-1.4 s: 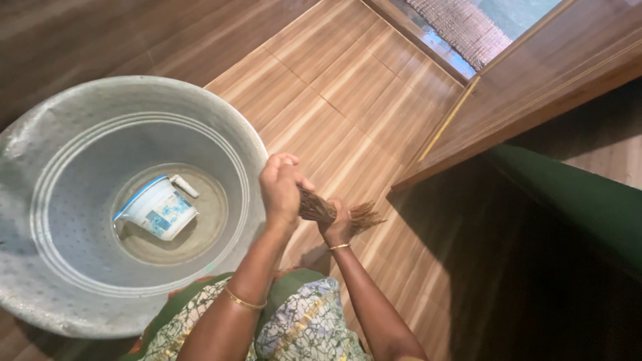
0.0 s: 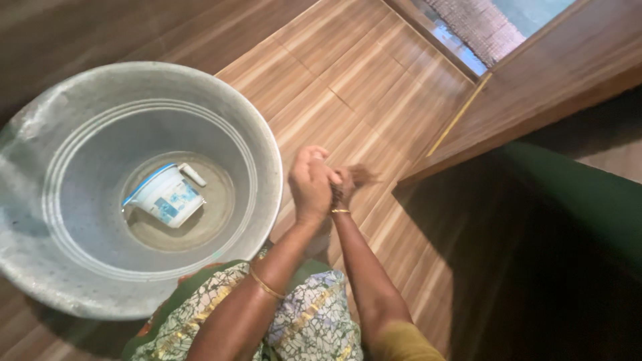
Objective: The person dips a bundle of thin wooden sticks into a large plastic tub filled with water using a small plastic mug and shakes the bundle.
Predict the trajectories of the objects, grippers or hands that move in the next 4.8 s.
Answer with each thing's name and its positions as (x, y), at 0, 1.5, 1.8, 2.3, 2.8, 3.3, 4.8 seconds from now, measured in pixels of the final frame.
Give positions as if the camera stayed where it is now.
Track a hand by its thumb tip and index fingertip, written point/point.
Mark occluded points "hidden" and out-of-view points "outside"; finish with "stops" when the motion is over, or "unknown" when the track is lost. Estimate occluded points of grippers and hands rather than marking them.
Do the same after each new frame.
brown stick broom: (336, 182) (324, 195) (321, 201) (317, 192) (330, 191) (332, 205) (329, 217)
left hand: (311, 152)/(322, 153) (306, 157)/(314, 159) (296, 153)/(306, 154) (299, 157)/(309, 159) (313, 155)/(322, 157) (310, 158)/(321, 160) (298, 160)/(306, 161)
right hand: (331, 169)/(332, 169) (317, 174)/(316, 179) (316, 192)/(321, 192) (308, 178)/(309, 176) (319, 169)/(320, 171) (326, 193)/(330, 192) (325, 217)/(333, 209)

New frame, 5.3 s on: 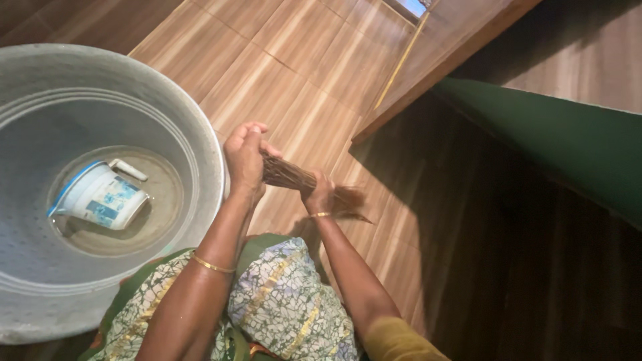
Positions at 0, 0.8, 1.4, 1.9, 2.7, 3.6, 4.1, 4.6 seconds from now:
brown stick broom: (303, 180) (282, 155) (280, 159) (270, 148) (244, 138) (268, 146) (293, 157) (296, 165)
left hand: (255, 129)/(264, 129) (229, 118)/(240, 117) (227, 117)/(238, 116) (219, 113)/(231, 112) (194, 109)/(205, 105) (221, 113)/(232, 109) (240, 119)/(251, 115) (253, 121)/(263, 118)
right hand: (300, 181)/(308, 175) (279, 149)/(284, 145) (277, 152)/(282, 148) (266, 137)/(272, 135) (229, 128)/(229, 128) (269, 135)/(273, 132) (295, 157)/(299, 147) (298, 165)/(305, 158)

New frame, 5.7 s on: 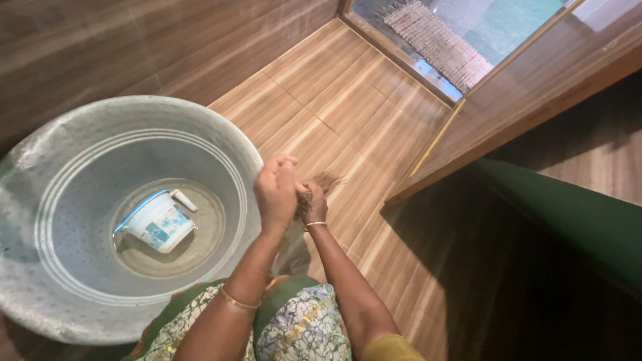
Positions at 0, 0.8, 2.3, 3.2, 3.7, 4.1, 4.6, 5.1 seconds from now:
brown stick broom: (309, 195) (304, 206) (311, 208) (307, 191) (316, 201) (320, 195) (347, 254) (336, 257)
left hand: (289, 164)/(296, 163) (279, 160)/(287, 159) (294, 168)/(302, 168) (287, 167)/(296, 166) (297, 169)/(304, 168) (297, 167)/(303, 166) (326, 199)/(332, 198) (321, 189)/(321, 188)
right hand: (300, 187)/(302, 186) (300, 202)/(304, 199) (315, 195)/(316, 194) (304, 180)/(303, 179) (329, 180)/(323, 181) (323, 184)/(320, 179) (341, 256)/(352, 249) (330, 260)/(341, 248)

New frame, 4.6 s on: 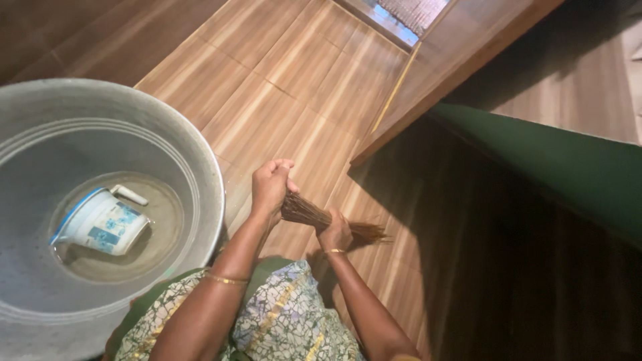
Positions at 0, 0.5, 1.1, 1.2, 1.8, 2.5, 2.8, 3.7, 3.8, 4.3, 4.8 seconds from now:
brown stick broom: (319, 218) (307, 223) (291, 203) (292, 203) (289, 205) (291, 211) stops
left hand: (285, 166)/(292, 163) (275, 157)/(275, 155) (260, 143)/(261, 138) (266, 146)/(266, 140) (270, 144)/(271, 145) (271, 146)/(272, 149) stops
right hand: (315, 220)/(326, 211) (305, 226)/(314, 213) (288, 201)/(296, 191) (290, 201)/(298, 192) (290, 205)/(302, 196) (290, 208)/(302, 199) stops

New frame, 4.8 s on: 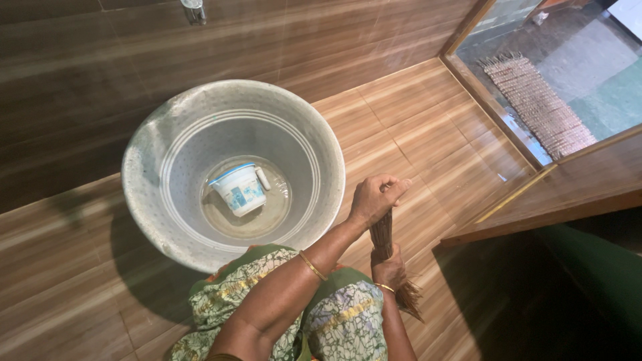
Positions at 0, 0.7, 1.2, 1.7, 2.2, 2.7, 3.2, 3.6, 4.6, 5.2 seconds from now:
brown stick broom: (383, 248) (383, 248) (383, 249) (383, 249) (382, 248) (376, 227) (375, 227) (388, 212) (381, 225) (384, 222)
left hand: (409, 184)/(400, 189) (408, 184)/(401, 190) (409, 183)/(400, 189) (408, 184)/(400, 188) (406, 183)/(398, 189) (391, 166)/(387, 165) (392, 169)/(384, 177) (403, 193)/(401, 192) (400, 174)/(395, 187) (402, 182)/(399, 191)
right hand: (374, 248)/(387, 245) (375, 248)/(387, 246) (375, 248)/(387, 245) (374, 248)/(387, 245) (375, 246)/(386, 243) (366, 222)/(374, 219) (365, 224)/(372, 226) (376, 201)/(375, 201) (371, 220)/(380, 219) (381, 218)/(384, 218)

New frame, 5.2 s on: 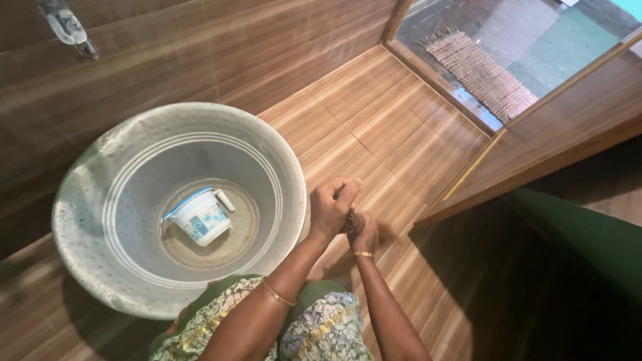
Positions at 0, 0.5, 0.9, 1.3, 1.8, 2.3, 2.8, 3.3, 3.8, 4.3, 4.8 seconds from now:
brown stick broom: (352, 224) (349, 235) (348, 230) (354, 212) (349, 220) (350, 230) (348, 232) (346, 227) (350, 208) stops
left hand: (356, 183)/(357, 192) (347, 174)/(350, 187) (357, 185)/(355, 194) (362, 191)/(357, 193) (355, 182)/(351, 190) (351, 178)/(348, 192) (340, 173)/(342, 189) (347, 178)/(344, 191) stops
right hand: (352, 218)/(356, 218) (344, 235)/(353, 230) (343, 225)/(349, 225) (343, 206)/(348, 209) (345, 212)/(347, 210) (343, 227)/(351, 225) (343, 230)/(348, 226) (348, 219)/(348, 216) (350, 195)/(341, 201) (350, 189)/(338, 189) (358, 203)/(353, 199)

